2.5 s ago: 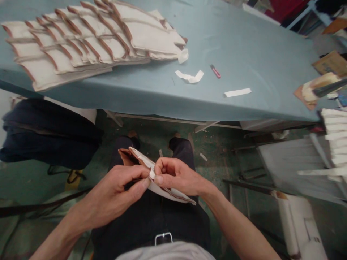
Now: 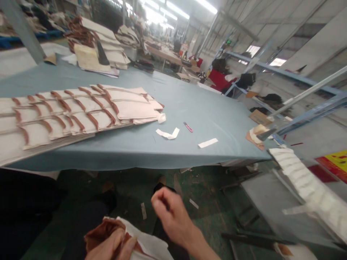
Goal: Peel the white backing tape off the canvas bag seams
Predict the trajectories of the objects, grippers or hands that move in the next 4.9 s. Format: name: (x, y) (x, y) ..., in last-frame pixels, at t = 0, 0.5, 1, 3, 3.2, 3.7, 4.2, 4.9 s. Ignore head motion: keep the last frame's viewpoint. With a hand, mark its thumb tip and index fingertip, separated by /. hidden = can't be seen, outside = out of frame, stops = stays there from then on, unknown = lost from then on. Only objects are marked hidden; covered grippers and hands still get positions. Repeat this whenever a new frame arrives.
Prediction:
white canvas bag with brown lining: hidden hidden (110, 238) outside outside outside outside outside
long white tape strip: (168, 135) (164, 134) (152, 166) (134, 255) outside (148, 253) outside outside
right hand: (155, 198)/(153, 206) (163, 134)/(166, 135) (151, 167)/(151, 174) outside outside outside/(149, 243) outside/(140, 255) outside/(142, 239)

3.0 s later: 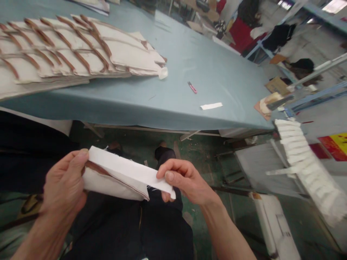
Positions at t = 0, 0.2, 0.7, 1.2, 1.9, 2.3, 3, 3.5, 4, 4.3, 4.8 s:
white canvas bag with brown lining: (111, 182) (108, 181) (117, 183) (108, 173) (115, 191) (113, 189) (104, 182) (106, 183) (118, 193) (119, 187) (123, 187)
long white tape strip: (130, 170) (133, 173) (140, 165) (134, 170) (134, 181) (129, 183) (120, 195) (117, 198) (135, 185) (131, 188) (132, 183)
left hand: (89, 152)/(94, 157) (86, 150)/(91, 147) (123, 176)/(122, 170) (127, 174)/(132, 170) (129, 176)/(130, 185) (119, 174)/(125, 177) (74, 172)/(88, 199) (97, 199)/(98, 207) (119, 177)/(112, 195) (122, 176)/(113, 197) (126, 174)/(113, 198)
right hand: (164, 172)/(153, 178) (158, 174)/(142, 176) (158, 170)/(139, 154) (153, 170)/(132, 162) (135, 177)/(137, 161) (122, 172)/(129, 174) (116, 191)/(126, 195) (110, 196)/(122, 200) (125, 186)/(137, 189) (125, 187)/(130, 192) (128, 181)/(133, 183)

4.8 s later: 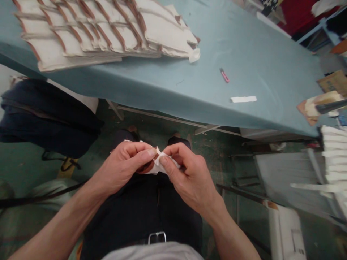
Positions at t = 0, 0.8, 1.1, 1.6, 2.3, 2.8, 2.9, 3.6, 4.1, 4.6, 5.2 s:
white canvas bag with brown lining: (153, 164) (154, 167) (156, 168) (157, 164) (152, 164) (157, 177) (159, 181) (167, 180) (163, 181) (161, 180) (162, 186)
long white tape strip: (160, 162) (159, 166) (160, 167) (164, 163) (156, 164) (162, 184) (162, 184) (175, 175) (173, 179) (168, 181) (170, 184)
left hand: (157, 152)/(144, 171) (155, 153)/(143, 169) (155, 153)/(142, 169) (157, 153)/(144, 168) (152, 166)/(150, 168) (151, 175)/(146, 180) (151, 177)/(146, 180) (164, 170)/(172, 177) (158, 163)/(156, 166) (152, 162)/(165, 168) (157, 150)/(151, 169)
right hand: (159, 159)/(161, 162) (155, 160)/(162, 162) (154, 161)/(162, 163) (157, 161)/(163, 160) (148, 165)/(158, 166) (150, 177)/(162, 175) (152, 174)/(164, 177) (163, 183)/(164, 157) (162, 165)/(180, 165) (164, 164)/(171, 168) (171, 168)/(175, 172)

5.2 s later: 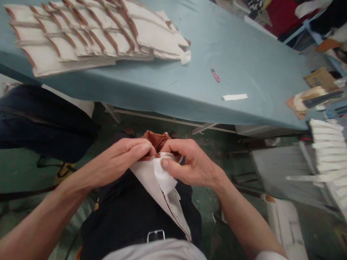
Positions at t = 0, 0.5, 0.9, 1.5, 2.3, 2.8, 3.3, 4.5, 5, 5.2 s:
white canvas bag with brown lining: (157, 179) (159, 178) (161, 181) (161, 186) (161, 187) (169, 184) (172, 182) (175, 187) (168, 190) (162, 190)
long white tape strip: (165, 177) (168, 181) (171, 185) (170, 190) (167, 192) (170, 189) (172, 191) (172, 202) (164, 185) (159, 184)
left hand: (151, 145)/(146, 164) (165, 156)/(149, 170) (163, 162)/(151, 173) (156, 174)/(144, 183) (142, 170)/(157, 164) (170, 166)/(158, 183) (163, 165)/(154, 184) (181, 188)/(154, 196) (160, 155)/(141, 177) (154, 158)/(134, 173)
right hand: (164, 162)/(169, 165) (168, 160)/(169, 164) (170, 161)/(168, 166) (156, 163)/(177, 175) (164, 174)/(170, 184) (168, 169)/(179, 179) (176, 162)/(182, 181) (170, 181)/(179, 183) (157, 162)/(180, 158) (151, 160)/(174, 156)

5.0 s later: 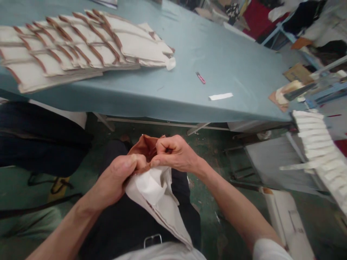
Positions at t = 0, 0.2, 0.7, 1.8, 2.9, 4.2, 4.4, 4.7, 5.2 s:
white canvas bag with brown lining: (156, 190) (151, 191) (143, 189) (135, 167) (131, 172) (151, 192) (147, 179) (162, 165) (165, 168)
long white tape strip: (152, 186) (148, 185) (136, 172) (139, 197) (142, 198) hidden hidden hidden hidden
left hand: (143, 158)/(130, 181) (139, 161)/(124, 178) (135, 157)/(122, 177) (123, 154)/(115, 173) (137, 177)/(139, 185) unknown
right hand: (144, 165)/(169, 159) (138, 164)/(163, 158) (132, 175)/(150, 178) (142, 231)/(155, 232) (117, 167)/(138, 174) (161, 151)/(156, 150) (169, 141)/(170, 145) (185, 143)/(193, 151) (182, 143)/(191, 153)

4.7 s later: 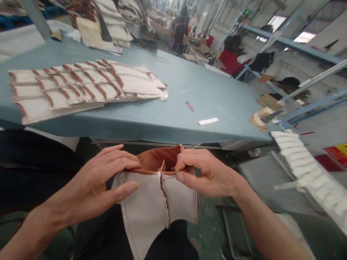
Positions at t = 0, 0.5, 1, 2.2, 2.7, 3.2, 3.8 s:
white canvas bag with brown lining: (156, 196) (158, 200) (143, 197) (130, 216) (120, 200) (124, 181) (137, 194)
left hand: (133, 182)/(139, 173) (143, 181)/(150, 189) (144, 177)/(143, 189) (138, 194)/(131, 206) (129, 166)/(131, 172) (135, 164)/(136, 170) (141, 170)/(136, 186)
right hand: (176, 173)/(184, 181) (173, 174)/(182, 184) (153, 182)/(157, 182) (134, 198)/(145, 187) (139, 171)/(144, 168) (134, 170)/(141, 177) (139, 188)/(150, 189)

